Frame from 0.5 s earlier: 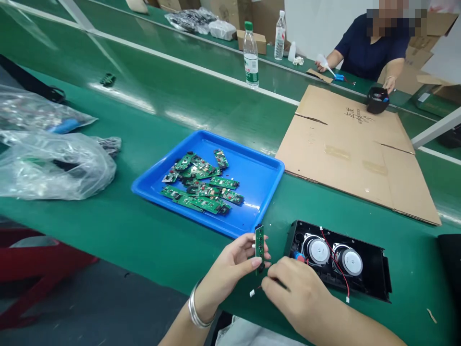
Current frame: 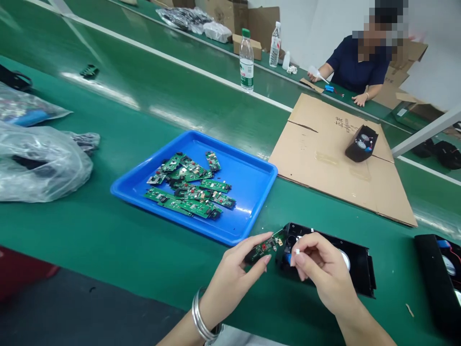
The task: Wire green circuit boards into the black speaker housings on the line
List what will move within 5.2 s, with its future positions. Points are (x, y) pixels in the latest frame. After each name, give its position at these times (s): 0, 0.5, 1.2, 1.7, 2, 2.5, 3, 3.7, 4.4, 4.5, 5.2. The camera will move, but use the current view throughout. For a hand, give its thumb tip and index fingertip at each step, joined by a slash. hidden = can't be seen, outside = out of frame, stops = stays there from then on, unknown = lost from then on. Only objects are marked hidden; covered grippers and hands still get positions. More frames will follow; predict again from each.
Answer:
green circuit board: (264, 249) (270, 266) (272, 263) (272, 266) (271, 267) (277, 269) (277, 272) (298, 277) (291, 266) (292, 265) (299, 259)
left hand: (270, 256)/(274, 238) (276, 274)/(280, 255) (276, 266)/(268, 240) (277, 268)/(280, 240) (280, 266)/(283, 242) (284, 273)/(286, 242) (285, 285)/(289, 251) (307, 284)/(292, 262) (298, 272)/(288, 253) (298, 272)/(289, 253) (302, 267)/(298, 252)
right hand: (294, 252)/(290, 257) (290, 253)/(281, 263) (289, 259)/(275, 258) (289, 263)/(278, 262) (288, 268)/(278, 264) (291, 270)/(281, 263) (293, 273)/(282, 272) (307, 278)/(312, 250) (338, 265)/(326, 269) (338, 268)/(323, 268) (307, 259)/(303, 267)

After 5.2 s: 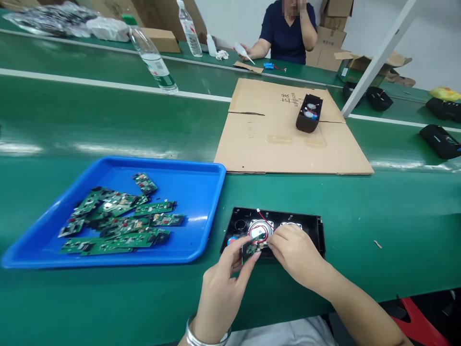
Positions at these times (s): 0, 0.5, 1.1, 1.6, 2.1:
green circuit board: (255, 246) (257, 248) (252, 250) (258, 237) (264, 225)
left hand: (259, 253)/(254, 240) (257, 253)/(257, 240) (252, 254)/(265, 244) unknown
right hand: (269, 242)/(269, 249) (271, 240)/(271, 252) (266, 238)/(263, 242) (270, 231)/(269, 226) (283, 227)/(278, 233)

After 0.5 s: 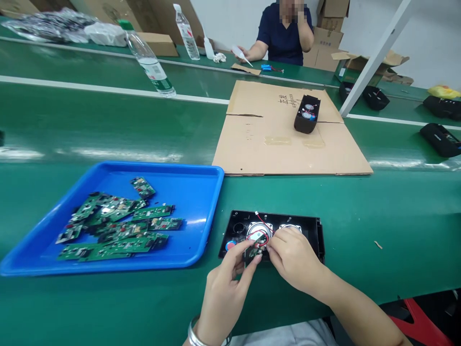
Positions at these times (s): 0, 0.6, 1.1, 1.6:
green circuit board: (255, 251) (250, 254) (256, 239) (262, 228)
right hand: (269, 243)/(270, 255) (264, 241)/(262, 245) (268, 233)/(267, 229) (281, 230)/(276, 236)

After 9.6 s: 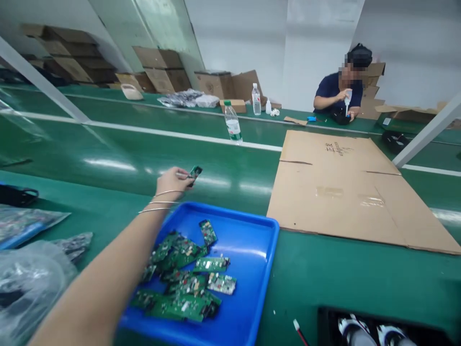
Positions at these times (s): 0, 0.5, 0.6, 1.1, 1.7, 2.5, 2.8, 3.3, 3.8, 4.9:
green circuit board: (194, 174) (253, 343) outside outside outside outside outside outside outside outside
left hand: (195, 176)/(190, 171) outside/(240, 344) outside outside outside outside outside outside outside outside

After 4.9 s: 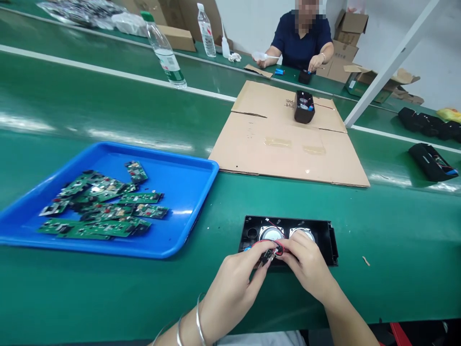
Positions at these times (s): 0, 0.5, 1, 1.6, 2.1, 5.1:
green circuit board: (267, 257) (261, 256) (265, 247) (266, 249) (269, 250) hidden
black speaker housing: (304, 106) (304, 106) (304, 106) (304, 106) (304, 106) (296, 126)
left hand: (267, 258)/(281, 250) (263, 263)/(265, 254) (267, 256)/(266, 243) (272, 254)/(270, 240) (272, 254)/(272, 241) unknown
right hand: (280, 250)/(273, 247) (281, 241)/(279, 234) (291, 242)/(282, 245) (287, 253)/(280, 260) (287, 248)/(279, 252) (289, 128)/(290, 127)

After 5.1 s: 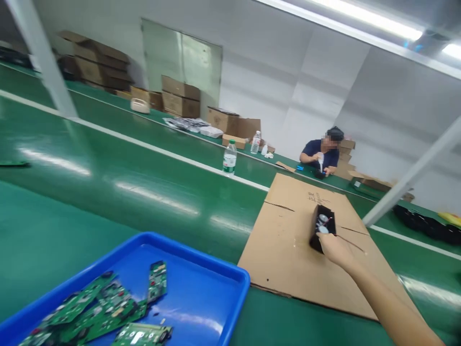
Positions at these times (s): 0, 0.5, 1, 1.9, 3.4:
black speaker housing: (323, 229) (333, 292) outside outside outside
right hand: (317, 231)/(317, 229) (325, 297)/(331, 309) outside outside outside

